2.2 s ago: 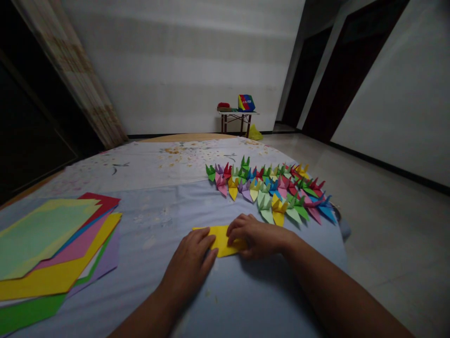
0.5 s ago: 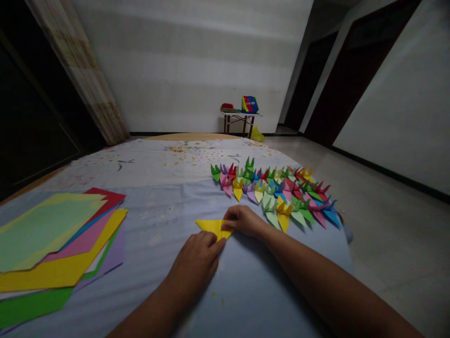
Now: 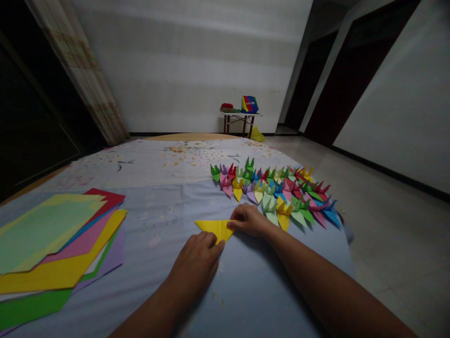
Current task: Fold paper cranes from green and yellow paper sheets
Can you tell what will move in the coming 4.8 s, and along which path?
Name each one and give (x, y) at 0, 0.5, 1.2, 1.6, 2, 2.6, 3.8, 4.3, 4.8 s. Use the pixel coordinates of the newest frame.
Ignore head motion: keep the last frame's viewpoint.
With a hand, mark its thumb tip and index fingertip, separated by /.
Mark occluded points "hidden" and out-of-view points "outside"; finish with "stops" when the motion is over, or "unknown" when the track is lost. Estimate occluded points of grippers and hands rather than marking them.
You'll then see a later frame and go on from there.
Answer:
left hand: (218, 256)/(226, 249) (216, 257)/(228, 247) (224, 243)/(226, 243) (222, 245)/(225, 241) (221, 245)/(225, 234) (222, 245)/(224, 236) (220, 260)/(230, 249) (221, 258)/(226, 256) (218, 260)/(228, 251)
right hand: (228, 224)/(232, 224) (225, 225)/(229, 224) (226, 226)/(229, 221) (226, 226)/(227, 213) (225, 228)/(228, 212) (243, 215)/(241, 209) (237, 220)/(235, 216) stops

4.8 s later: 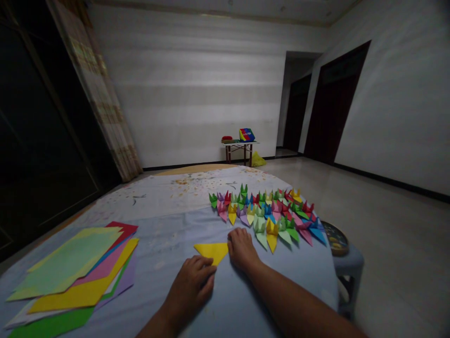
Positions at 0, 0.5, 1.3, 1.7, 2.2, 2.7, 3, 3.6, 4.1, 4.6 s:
yellow folded origami paper: (213, 252) (214, 251) (212, 252) (213, 253) (211, 234) (210, 236) (210, 236) (211, 237) (210, 239) (212, 243)
left hand: (212, 278)/(221, 270) (212, 276)/(219, 270) (204, 263)/(209, 256) (207, 263)/(211, 264) (210, 248)/(205, 245) (213, 244)/(207, 238) (214, 246)/(208, 238) (215, 248)/(212, 239) stops
right hand: (231, 243)/(229, 240) (231, 243)/(229, 240) (229, 238)/(227, 238) (226, 254)/(225, 246) (225, 246)/(221, 232) (217, 255)/(218, 250) (217, 250)/(217, 250) (218, 251)/(218, 252) (218, 255)/(218, 250) (222, 250)/(221, 253)

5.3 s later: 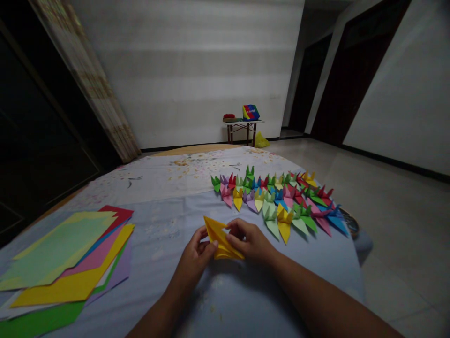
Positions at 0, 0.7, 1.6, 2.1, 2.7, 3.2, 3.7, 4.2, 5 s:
yellow folded origami paper: (221, 240) (227, 251) (232, 256) (229, 259) (230, 259) (232, 257) (227, 258) (229, 259) (225, 256)
left hand: (220, 240)/(216, 227) (219, 253)/(222, 233) (225, 266)/(233, 254) (216, 266)/(230, 248) (218, 268)/(230, 248) (218, 268)/(230, 249) (218, 256)/(226, 245) (227, 267)/(226, 248) (225, 267)/(223, 256)
right hand: (227, 239)/(225, 232) (234, 242)/(221, 238) (239, 241)/(232, 238) (234, 246)/(226, 241) (236, 249)/(230, 244) (248, 245)/(239, 245) (231, 242)/(221, 232) (227, 246)/(218, 240) (227, 243)/(222, 240)

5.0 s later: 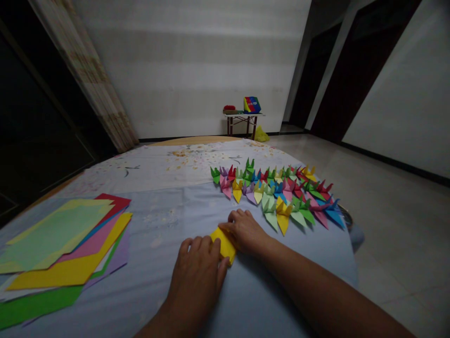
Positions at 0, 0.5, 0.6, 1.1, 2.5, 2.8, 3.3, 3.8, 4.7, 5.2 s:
yellow folded origami paper: (224, 245) (224, 241) (224, 241) (224, 237) (222, 235) (223, 235) stops
left hand: (224, 256)/(222, 245) (224, 256)/(222, 241) (225, 255)/(221, 241) (221, 251)/(221, 239) (231, 261)/(229, 238) (229, 259)/(229, 238) (221, 250)/(229, 238) (220, 250)/(224, 235) (218, 245)/(224, 234) (218, 246)/(224, 235)
right hand: (225, 233)/(221, 230) (229, 229)/(226, 225) (227, 231)/(225, 225) (230, 225)/(227, 218) (230, 230)/(221, 221) (231, 229)/(223, 220) (234, 229)/(228, 225) (235, 230)/(231, 227) (241, 231)/(233, 228) (241, 232)/(233, 230)

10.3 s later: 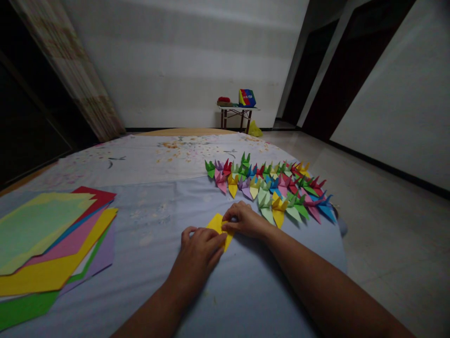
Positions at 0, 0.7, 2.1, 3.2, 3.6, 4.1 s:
left hand: (221, 249)/(229, 240) (221, 251)/(229, 246) (217, 256)/(228, 252) (217, 259)/(229, 250) stops
right hand: (223, 227)/(224, 223) (222, 226)/(225, 224) (221, 225)/(224, 222) (229, 208)/(229, 208) (224, 222)/(227, 219) (219, 227)/(226, 218)

